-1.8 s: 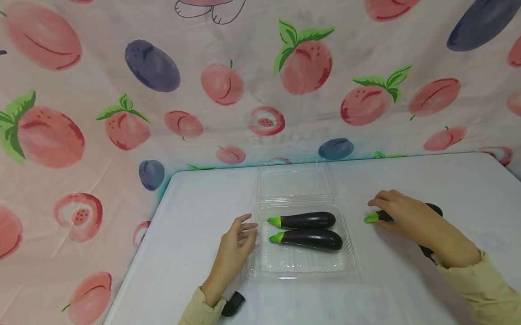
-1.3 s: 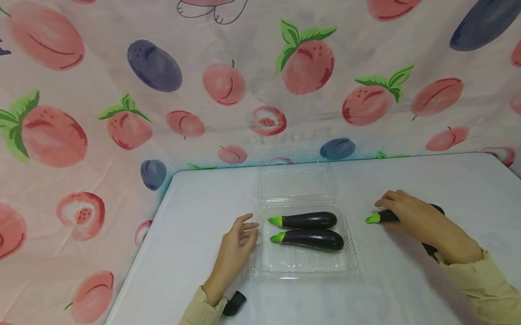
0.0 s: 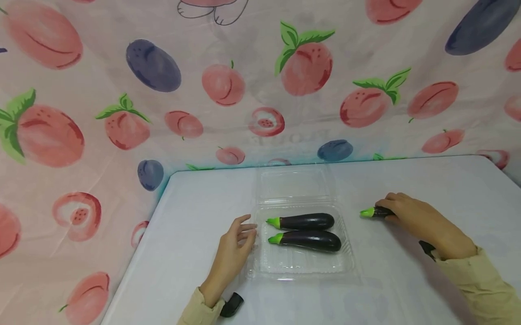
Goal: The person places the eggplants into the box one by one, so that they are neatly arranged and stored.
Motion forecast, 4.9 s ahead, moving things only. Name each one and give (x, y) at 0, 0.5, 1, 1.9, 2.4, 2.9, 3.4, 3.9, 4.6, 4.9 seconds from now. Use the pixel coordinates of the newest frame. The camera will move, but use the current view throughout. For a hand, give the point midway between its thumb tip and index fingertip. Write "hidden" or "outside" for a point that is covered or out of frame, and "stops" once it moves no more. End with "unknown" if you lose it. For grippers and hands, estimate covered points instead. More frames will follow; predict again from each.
dark purple eggplant with green stem: (396, 213) (387, 207) (377, 204) (359, 206) (346, 207) (334, 210) (324, 214) (315, 217) (307, 225) (305, 232)
right hand: (382, 214) (373, 208) (364, 206) (345, 208) (332, 210) (321, 214) (312, 217) (302, 219) (294, 228) (293, 232)

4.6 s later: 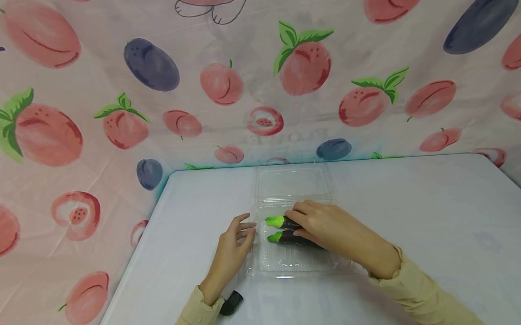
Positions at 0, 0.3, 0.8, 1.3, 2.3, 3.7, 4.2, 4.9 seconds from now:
dark purple eggplant with green stem: (306, 224) (304, 230) (300, 235) (297, 235) (297, 253) (297, 260) stops
right hand: (293, 226) (292, 230) (288, 235) (285, 237) (282, 253) (283, 259) (283, 256) (292, 241)

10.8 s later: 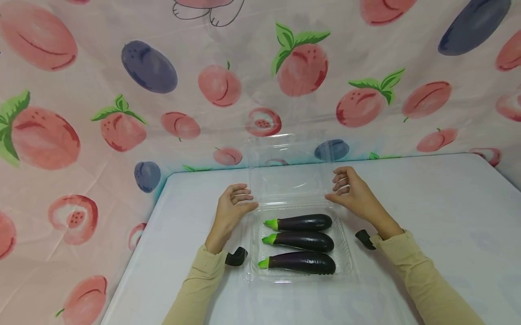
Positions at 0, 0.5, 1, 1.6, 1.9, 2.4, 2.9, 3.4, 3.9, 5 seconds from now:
clear plastic clamshell box: (297, 226) (297, 226) (297, 227) (296, 227) (296, 228) (297, 230) (298, 234) (298, 236) stops
left hand: (254, 194) (252, 195) (249, 186) (249, 188) (248, 192) (248, 200) (243, 208) (247, 215) (248, 225) (247, 238)
right hand: (330, 184) (332, 187) (331, 189) (334, 187) (338, 188) (343, 196) (345, 200) (345, 211) (345, 219) (346, 230)

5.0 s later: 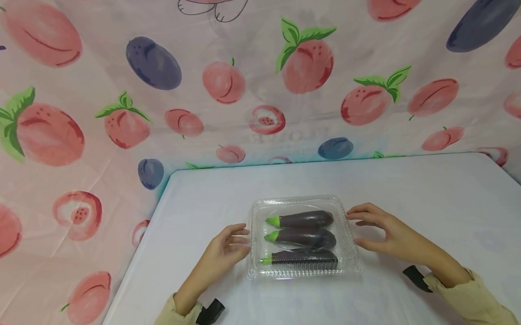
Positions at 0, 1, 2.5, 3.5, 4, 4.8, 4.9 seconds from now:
left hand: (250, 236) (253, 260) (256, 266) (259, 274) stops
right hand: (350, 229) (352, 235) (360, 268) (359, 273) stops

